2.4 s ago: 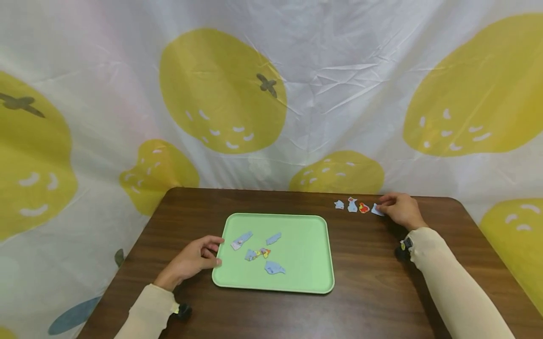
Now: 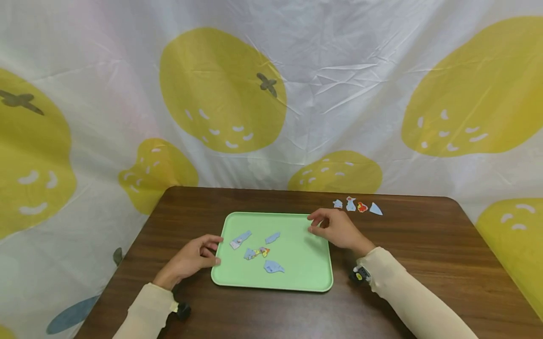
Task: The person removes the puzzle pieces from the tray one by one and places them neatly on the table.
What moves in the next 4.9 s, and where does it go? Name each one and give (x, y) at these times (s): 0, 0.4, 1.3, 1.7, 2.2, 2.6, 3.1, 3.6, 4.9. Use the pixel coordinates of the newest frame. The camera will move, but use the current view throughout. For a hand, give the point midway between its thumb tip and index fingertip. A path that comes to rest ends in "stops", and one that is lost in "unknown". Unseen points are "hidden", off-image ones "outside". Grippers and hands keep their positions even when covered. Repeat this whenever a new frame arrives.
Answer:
broad tapered light blue puzzle piece: (273, 267) (273, 267) (273, 267) (271, 268) (270, 267) (273, 263) (280, 254) (293, 241) (331, 220)
right hand: (310, 221) (294, 234) (273, 259) (274, 260) (273, 259) (275, 254) (283, 245) (295, 235) (330, 214)

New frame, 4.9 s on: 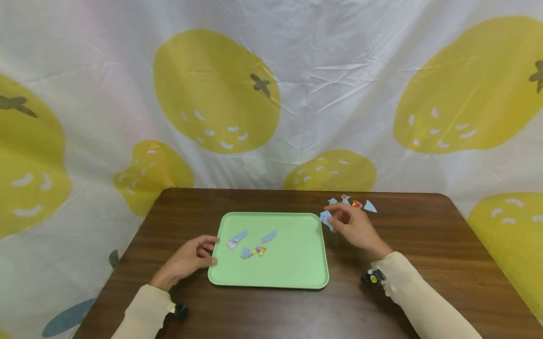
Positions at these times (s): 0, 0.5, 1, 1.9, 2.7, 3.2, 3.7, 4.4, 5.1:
broad tapered light blue puzzle piece: (327, 218) (342, 210) (362, 201) (380, 202) stops
right hand: (325, 213) (341, 203) (360, 196) (379, 197) (380, 197) (375, 196) (360, 196) (328, 203) (299, 213)

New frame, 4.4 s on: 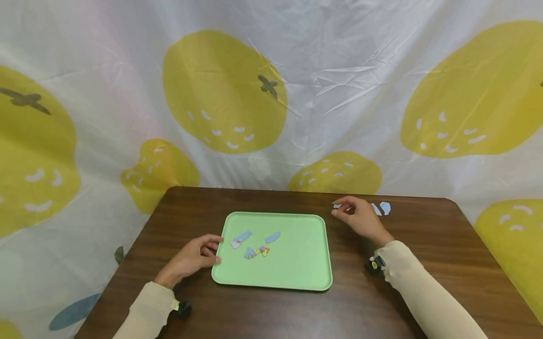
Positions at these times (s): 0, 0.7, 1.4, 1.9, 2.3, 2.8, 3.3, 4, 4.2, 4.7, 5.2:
narrow light blue puzzle piece: (272, 237) (272, 237) (272, 237) (272, 238) (273, 241) (280, 234) (286, 232) (300, 226) (306, 224) (322, 219) (342, 213)
right hand: (333, 205) (304, 215) (278, 225) (274, 232) (276, 233) (282, 230) (286, 227) (299, 220) (304, 218) (320, 213) (339, 205)

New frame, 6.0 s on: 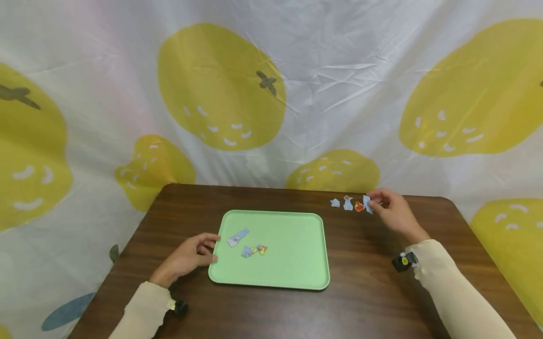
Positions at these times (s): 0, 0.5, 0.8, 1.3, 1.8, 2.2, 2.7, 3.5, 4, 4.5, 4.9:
narrow light blue puzzle piece: (367, 203) (385, 202) (391, 205) stops
right hand: (365, 197) (382, 197) (387, 198) (390, 200) (391, 200) (386, 200) (372, 202) (351, 203) (329, 208) (310, 212) (290, 217)

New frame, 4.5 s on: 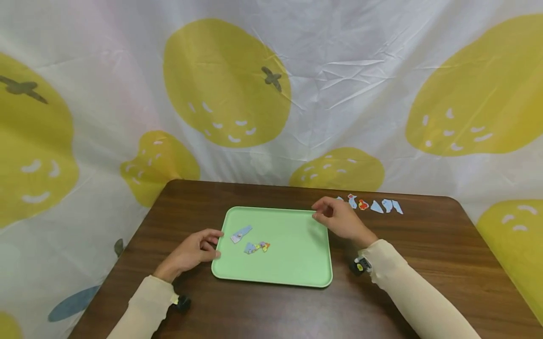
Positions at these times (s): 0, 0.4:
right hand: (313, 210) (293, 215)

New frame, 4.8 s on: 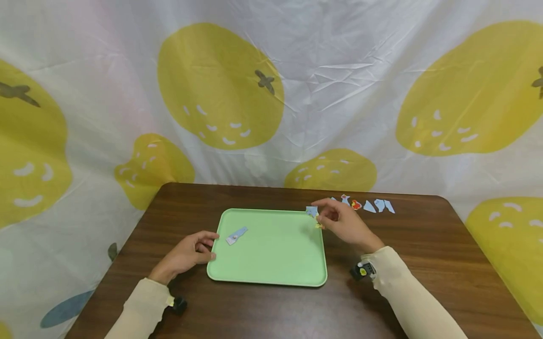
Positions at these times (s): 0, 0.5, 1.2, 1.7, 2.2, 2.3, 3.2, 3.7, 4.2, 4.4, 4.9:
blue, yellow and red puzzle piece: (316, 218) (340, 207) (368, 198) (379, 196) (392, 196) (394, 196) (400, 205) stops
right hand: (314, 210) (337, 199) (367, 190) (378, 188) (390, 189) (393, 190) (397, 197) (396, 200) (392, 200) (387, 200) (368, 198)

